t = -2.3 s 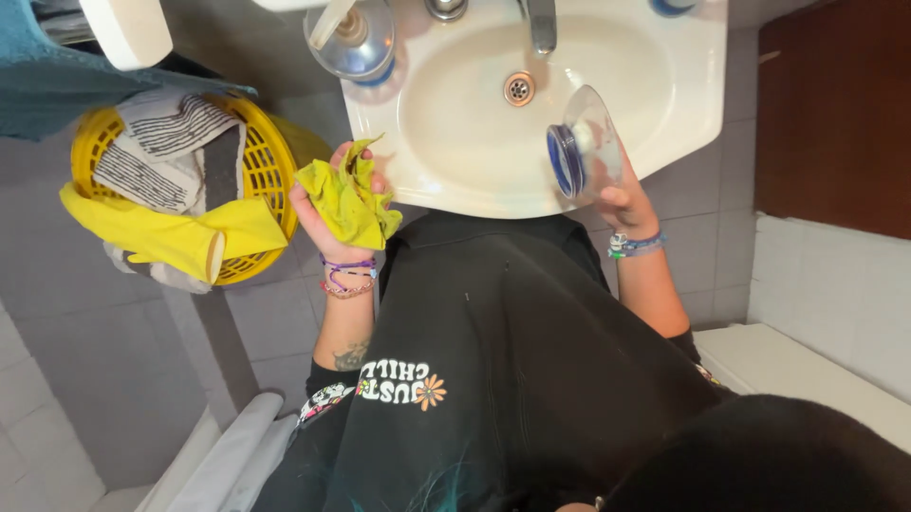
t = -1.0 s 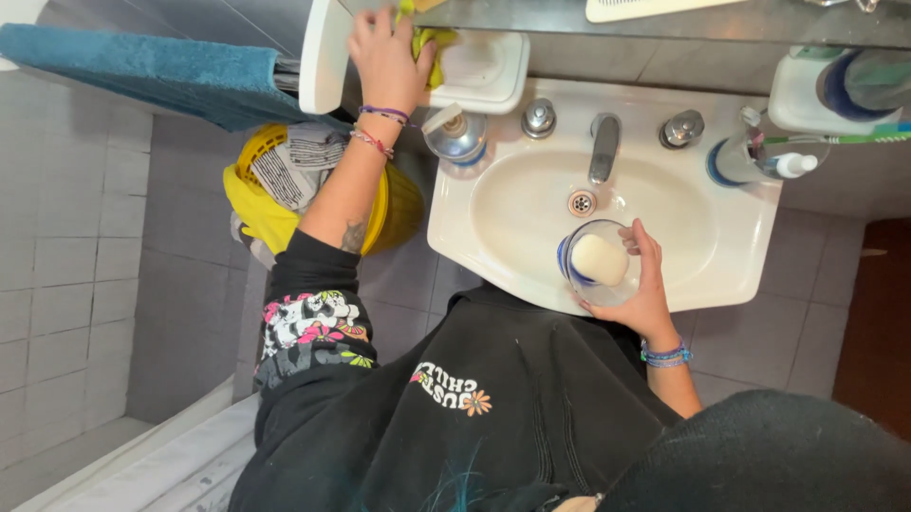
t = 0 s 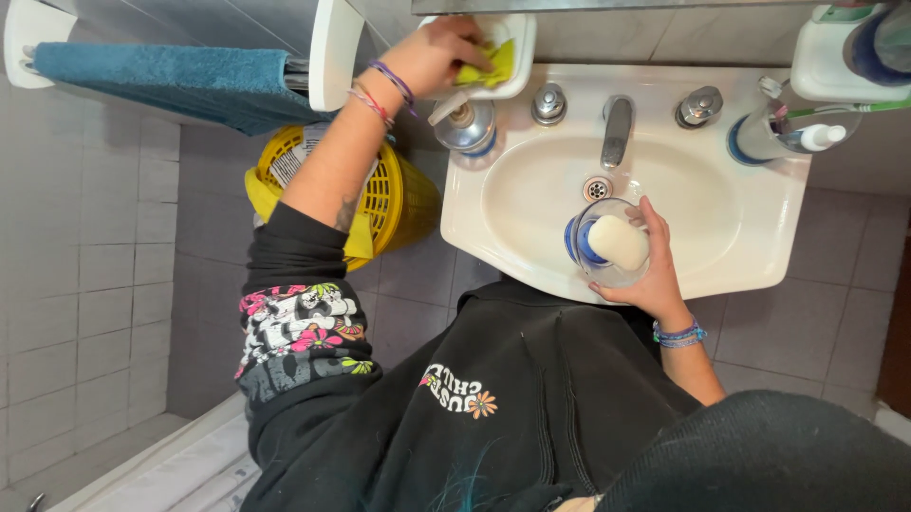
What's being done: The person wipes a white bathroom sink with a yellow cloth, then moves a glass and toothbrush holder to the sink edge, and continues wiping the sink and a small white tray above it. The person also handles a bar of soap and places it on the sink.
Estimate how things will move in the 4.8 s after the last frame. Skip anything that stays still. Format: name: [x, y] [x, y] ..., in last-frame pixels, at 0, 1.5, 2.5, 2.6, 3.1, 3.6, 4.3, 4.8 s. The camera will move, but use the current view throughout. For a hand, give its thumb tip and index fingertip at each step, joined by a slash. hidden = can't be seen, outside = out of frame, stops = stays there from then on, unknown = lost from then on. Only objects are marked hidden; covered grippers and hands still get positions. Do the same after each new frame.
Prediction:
yellow cleaning cloth: [488, 65] [470, 36] [421, 36] [418, 39] [423, 40] [516, 25] [529, 32] [481, 75]
clear soap dish with blue base: [608, 243] [608, 268] [610, 270] [610, 270] [615, 275] [620, 273] [616, 264] [616, 260]
white bar of soap: [618, 242] [618, 269] [621, 271] [621, 273] [625, 277] [630, 276] [627, 266] [627, 262]
left hand: [456, 62]/[488, 59] [455, 21]/[471, 0] [408, 50]/[426, 44] [402, 44]/[425, 41] [397, 68]/[435, 58] [502, 41]/[532, 16] [512, 53]/[542, 43] [446, 80]/[475, 94]
right hand: [592, 285]/[645, 198] [584, 304]/[654, 232] [586, 304]/[660, 234] [585, 307]/[659, 234] [587, 310]/[664, 240] [594, 308]/[675, 240] [590, 299]/[668, 228] [589, 294]/[668, 225]

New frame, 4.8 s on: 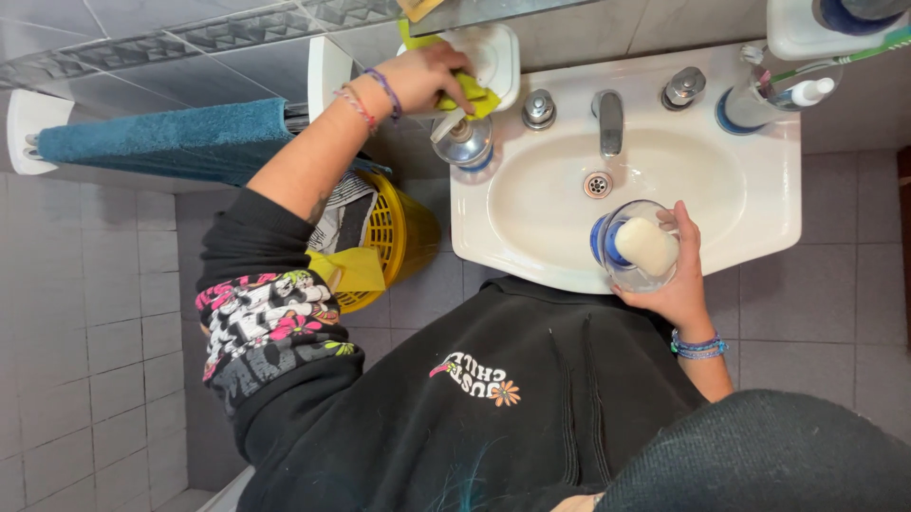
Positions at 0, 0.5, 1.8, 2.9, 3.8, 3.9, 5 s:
yellow cleaning cloth: [471, 94] [384, 111] [434, 70] [388, 159] [443, 58] [442, 57] [414, 75]
clear soap dish with blue base: [635, 246] [621, 244] [605, 247] [604, 249] [614, 245] [616, 245] [640, 246]
white bar of soap: [646, 246] [631, 243] [616, 244] [615, 247] [625, 244] [627, 244] [651, 247]
left hand: [439, 103]/[468, 112] [365, 120]/[379, 124] [419, 82]/[438, 59] [393, 166]/[389, 152] [451, 83]/[444, 39] [446, 82]/[444, 42] [406, 88]/[418, 75]
right hand: [614, 285]/[680, 203] [601, 286]/[664, 199] [593, 288]/[642, 200] [590, 292]/[641, 202] [599, 286]/[654, 200] [600, 286]/[656, 200] [615, 285]/[688, 205]

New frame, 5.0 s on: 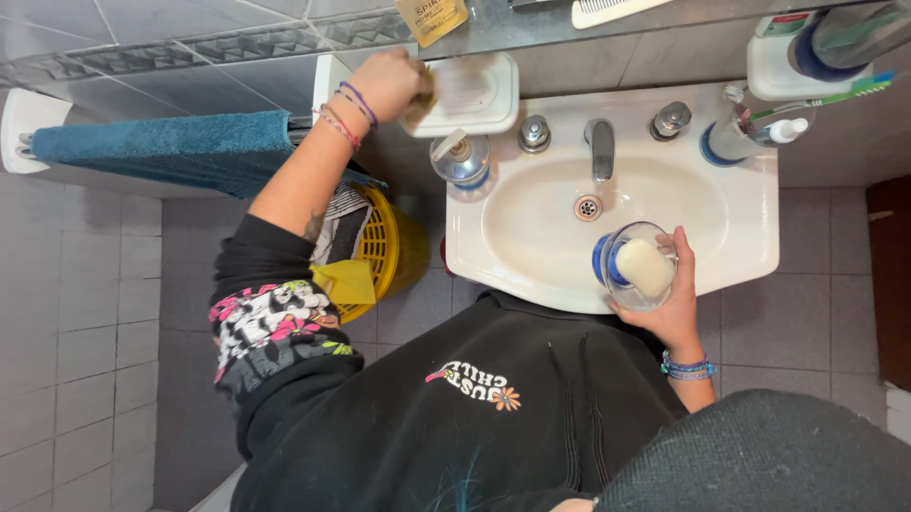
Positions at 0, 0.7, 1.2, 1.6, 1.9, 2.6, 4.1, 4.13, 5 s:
yellow cleaning cloth: [421, 94] [414, 82] [427, 116] [404, 92] [416, 75] [419, 74] [482, 88] [482, 87] [518, 70]
clear soap dish with blue base: [635, 266] [635, 270] [626, 270] [635, 269] [614, 267] [639, 265] [587, 276] stops
white bar of soap: [645, 267] [644, 272] [635, 271] [644, 271] [621, 267] [647, 268] [595, 275] stops
left hand: [413, 105]/[425, 94] [401, 93]/[407, 80] [417, 130]/[421, 116] [402, 77]/[408, 61] [431, 103]/[439, 80] [419, 93]/[423, 59] [478, 108]/[478, 61] [479, 108]/[478, 60] [516, 105]/[523, 75]
right hand: [610, 303]/[681, 228] [611, 307]/[678, 232] [603, 308]/[669, 229] [611, 309]/[676, 229] [594, 308]/[653, 226] [614, 307]/[682, 228] [583, 317]/[610, 232] stops

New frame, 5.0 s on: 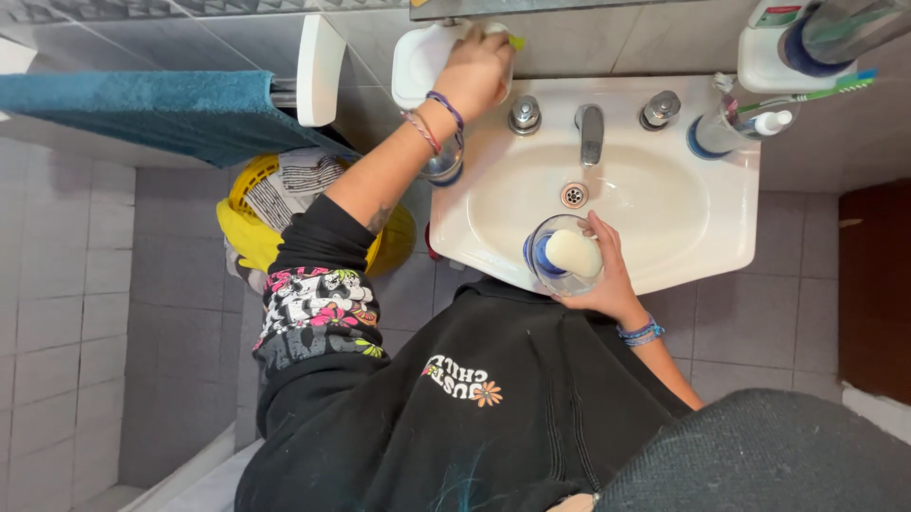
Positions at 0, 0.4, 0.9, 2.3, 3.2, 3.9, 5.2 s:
yellow cleaning cloth: [507, 46] [498, 201] [503, 226] [510, 223] [526, 213] [541, 233] [514, 238]
clear soap dish with blue base: [564, 256] [587, 246] [579, 213] [570, 219] [572, 218] [593, 191] [578, 200]
white bar of soap: [572, 253] [599, 246] [592, 215] [590, 220] [569, 226] [592, 192] [573, 199]
left hand: [503, 82]/[512, 52] [482, 216]/[492, 205] [498, 238]/[496, 203] [504, 203]/[525, 195] [523, 211]/[536, 187] [540, 233]/[537, 209] [524, 225]/[533, 219]
right hand: [555, 296]/[591, 211] [570, 285]/[621, 208] [579, 255]/[599, 194] [560, 266]/[622, 188] [607, 220]/[605, 225] [604, 217]/[609, 213] [628, 226]/[605, 203]

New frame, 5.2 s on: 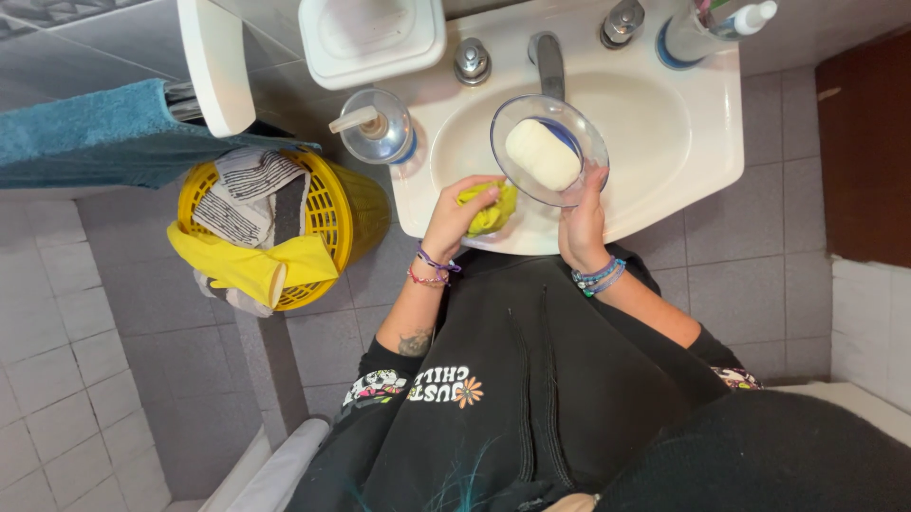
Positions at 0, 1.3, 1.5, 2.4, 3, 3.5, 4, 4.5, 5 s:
yellow cleaning cloth: [488, 208] [474, 221] [476, 221] [483, 211] [490, 213] [481, 220] [486, 223] [493, 215] [499, 191]
clear soap dish with blue base: [548, 149] [510, 174] [514, 171] [518, 164] [521, 165] [504, 170] [507, 173] [515, 169] [527, 148]
white bar of soap: [542, 154] [484, 189] [483, 187] [693, 139] [701, 124] stops
left hand: [495, 192]/[504, 181] [472, 202]/[471, 173] [473, 200]/[469, 172] [479, 193]/[477, 165] [484, 195]/[483, 169] [474, 202]/[466, 177] [478, 205]/[473, 183] [485, 196]/[481, 177] [496, 169]/[495, 151]
right hand: [608, 171]/[577, 145] [518, 213]/[537, 162] [494, 237]/[498, 168] [698, 132]/[697, 130] [703, 119]/[713, 115] [662, 95]/[677, 75] [447, 85]/[463, 36] [475, 97]/[451, 58] [564, 134]/[558, 114]

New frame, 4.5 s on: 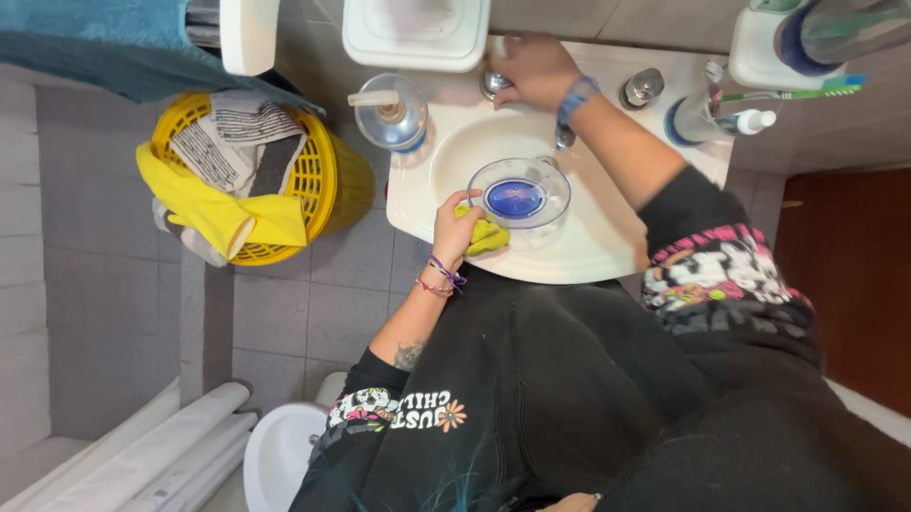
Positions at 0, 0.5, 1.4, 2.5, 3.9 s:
yellow cleaning cloth: [484, 232] [496, 211] [525, 186] [540, 170] [548, 181]
clear soap dish with blue base: [517, 195] [532, 179] [501, 179] [507, 177] [512, 162]
left hand: [482, 212]/[483, 193] [498, 189]/[502, 172] [534, 210]/[511, 167] [541, 209]/[555, 193] [531, 205]/[546, 188]
right hand: [500, 117]/[488, 74] [569, 176]/[569, 156] [547, 174]/[528, 157] [584, 179]/[537, 164] [571, 169]/[541, 155]

